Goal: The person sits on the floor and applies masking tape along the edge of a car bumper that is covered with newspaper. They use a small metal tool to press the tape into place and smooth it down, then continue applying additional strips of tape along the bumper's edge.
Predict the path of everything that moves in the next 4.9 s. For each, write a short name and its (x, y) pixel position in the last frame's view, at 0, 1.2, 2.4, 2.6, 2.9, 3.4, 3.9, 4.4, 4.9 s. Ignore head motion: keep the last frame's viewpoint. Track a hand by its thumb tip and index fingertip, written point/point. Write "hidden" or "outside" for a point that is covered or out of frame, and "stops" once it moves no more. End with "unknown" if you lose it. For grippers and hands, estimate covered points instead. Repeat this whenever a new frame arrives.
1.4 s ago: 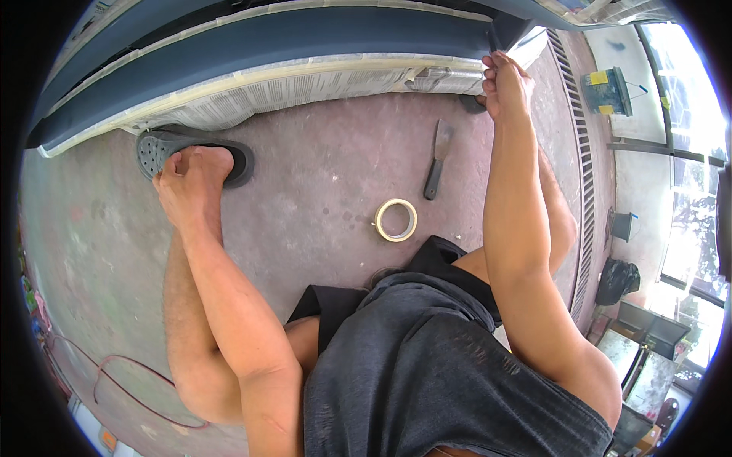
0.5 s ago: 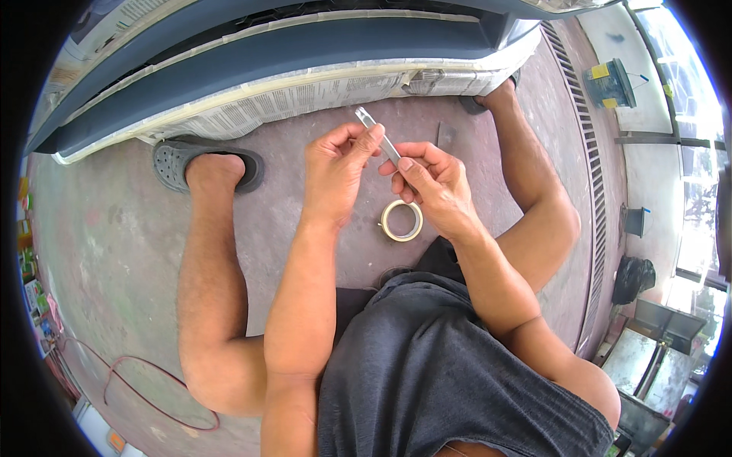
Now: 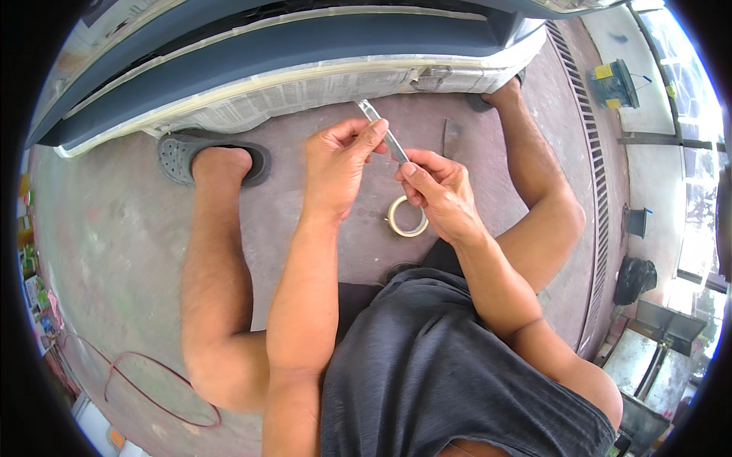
slim silver metal cutter tool: (387, 134) (496, 44) (496, 38) stops
left hand: (385, 123)/(385, 130) (239, 128)/(241, 126) (230, 134)/(231, 135) stops
right hand: (405, 165)/(394, 157) (502, 62)/(497, 62) (502, 49)/(497, 48) (504, 49)/(499, 48) (503, 50)/(499, 50) (501, 49)/(499, 49) (498, 46)/(500, 41) (504, 46)/(504, 43) (504, 44)/(502, 43)

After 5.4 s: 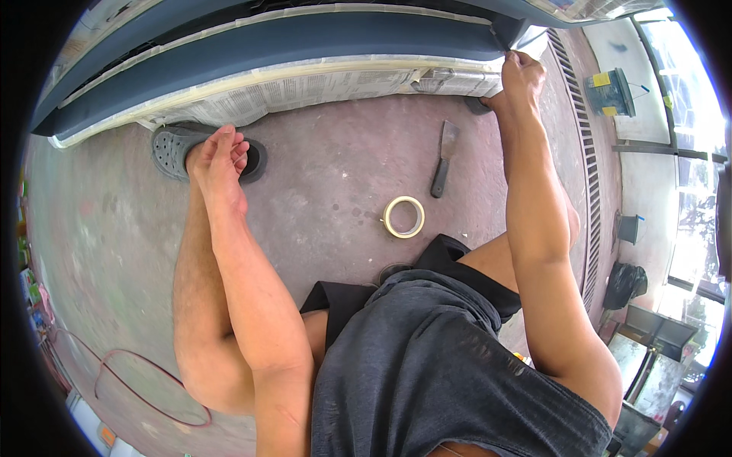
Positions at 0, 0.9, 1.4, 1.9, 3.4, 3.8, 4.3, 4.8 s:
right hand: (509, 52)/(503, 50) (501, 49)/(496, 48) (500, 58)/(490, 56) (503, 53)/(493, 52) (496, 50)/(501, 46) (496, 48)/(501, 43) (497, 49)/(500, 44) (497, 68)/(501, 62)

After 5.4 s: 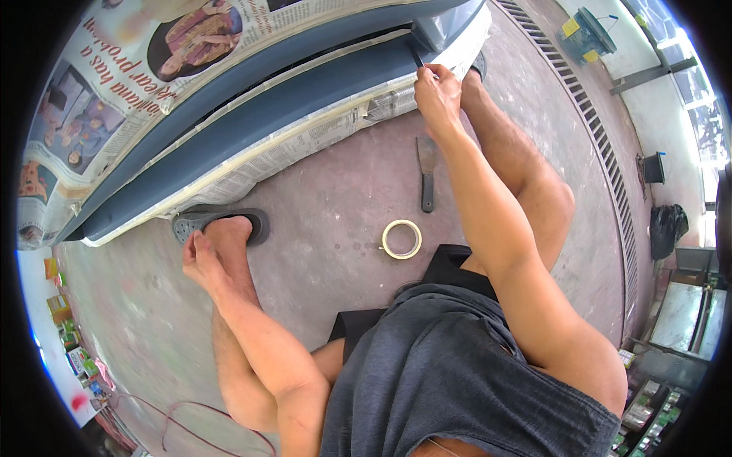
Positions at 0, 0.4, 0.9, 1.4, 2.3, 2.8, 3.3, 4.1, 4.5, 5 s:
slim silver metal cutter tool: (414, 54) (418, 49) (411, 48) (397, 49) (541, 113) (559, 125) (566, 127) (549, 128) (540, 128) (523, 138)
left hand: (196, 233)/(196, 231) (209, 236)/(207, 240) (212, 235)/(208, 241) (213, 234)/(208, 241) (277, 155)/(268, 141) (390, 59)/(377, 49) (364, 64)/(356, 48) (227, 245)/(204, 259) (249, 252)/(234, 250) (243, 252)/(246, 264)
right hand: (423, 71)/(420, 70) (425, 62)/(421, 64) (418, 61)/(413, 62) (405, 59)/(399, 59) (549, 136)/(542, 130) (565, 153)/(559, 145) (572, 157)/(565, 147) (543, 133)/(538, 128) (540, 136)/(537, 128) (514, 140)/(509, 130)

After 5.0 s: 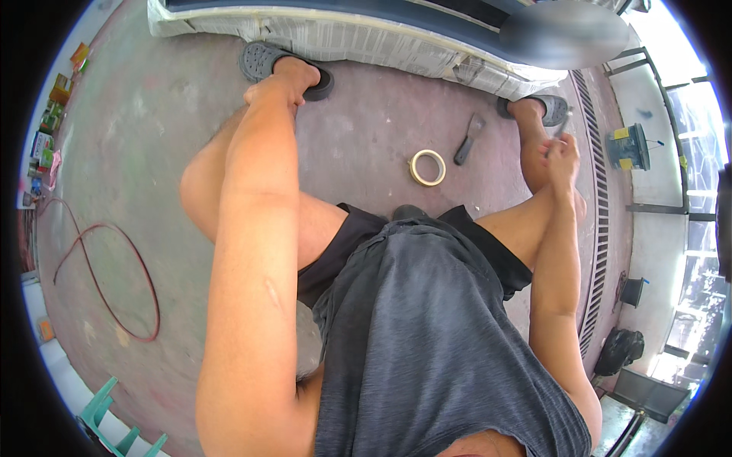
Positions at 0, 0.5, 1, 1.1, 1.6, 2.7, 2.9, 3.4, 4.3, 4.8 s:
slim silver metal cutter tool: (560, 129) (461, 127) (453, 125) (449, 130) stops
roll of cream masking tape: (427, 168) (427, 168) (427, 168) (427, 168) (428, 168) (429, 103) (431, 101) (428, 110) (447, 115) (445, 113)
left hand: (307, 84)/(293, 101) (293, 104)/(264, 92) (327, 82)/(310, 72) (381, 107)/(369, 100) (416, 162)/(412, 159) (395, 90)/(394, 83) (410, 94)/(407, 84) (407, 96)/(404, 99) (415, 90)/(404, 85) (425, 95)/(406, 83)
right hand: (551, 137)/(549, 132) (453, 140)/(453, 140) (443, 149)/(444, 150) (443, 147)/(443, 148) (462, 131)/(460, 127) (432, 131)/(435, 115) (433, 129)/(435, 112) (431, 128)/(429, 112) (438, 111)/(432, 91) (435, 112)/(433, 87)

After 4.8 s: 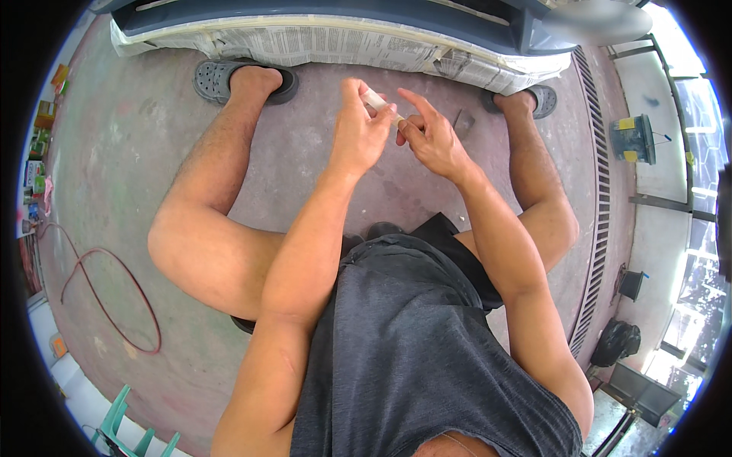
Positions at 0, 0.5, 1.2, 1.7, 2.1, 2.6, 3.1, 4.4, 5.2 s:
roll of cream masking tape: (414, 130) (413, 132) (410, 146) (411, 148) (399, 164) (386, 179) stops
short strip of masking tape: (380, 105) (373, 108) (374, 112) (376, 113) (314, 103) (379, 53) (418, 45) hidden hidden
left hand: (391, 106)/(369, 93) (388, 109)/(365, 100) (387, 112)/(368, 100) (384, 117)/(369, 102) (326, 103)/(309, 95) (367, 54)/(361, 42) (415, 46)/(413, 33) (488, 13)/(482, 13) (500, 9)/(496, 2)
right hand: (404, 126)/(403, 93) (404, 128)/(403, 89) (396, 128)/(386, 131) (392, 129)/(390, 136) (377, 152)/(382, 152) (402, 83)/(396, 91) (437, 60)/(427, 65) (499, 51)/(499, 54) (505, 41)/(504, 42)

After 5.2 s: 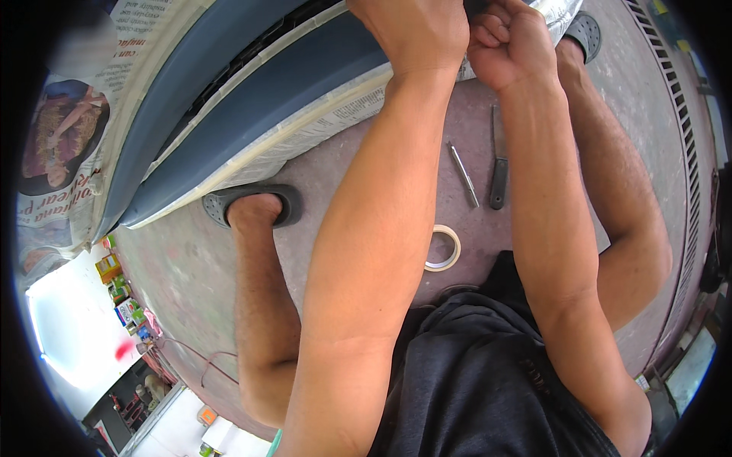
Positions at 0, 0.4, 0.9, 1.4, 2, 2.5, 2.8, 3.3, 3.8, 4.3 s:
short strip of masking tape: hidden hidden (434, 3) (429, 29) (416, 127) (431, 99) (433, 81) outside hidden hidden
left hand: outside outside outside (399, 23)/(392, 13) (407, 123)/(407, 44) (426, 118)/(402, 90) (422, 104)/(420, 103) outside outside outside
right hand: outside (473, 15)/(473, 14) (445, 27)/(453, 25) (463, 52)/(458, 49) (442, 113)/(440, 104) (449, 92)/(443, 97) (470, 67)/(467, 74) (492, 5)/(495, 16) outside outside

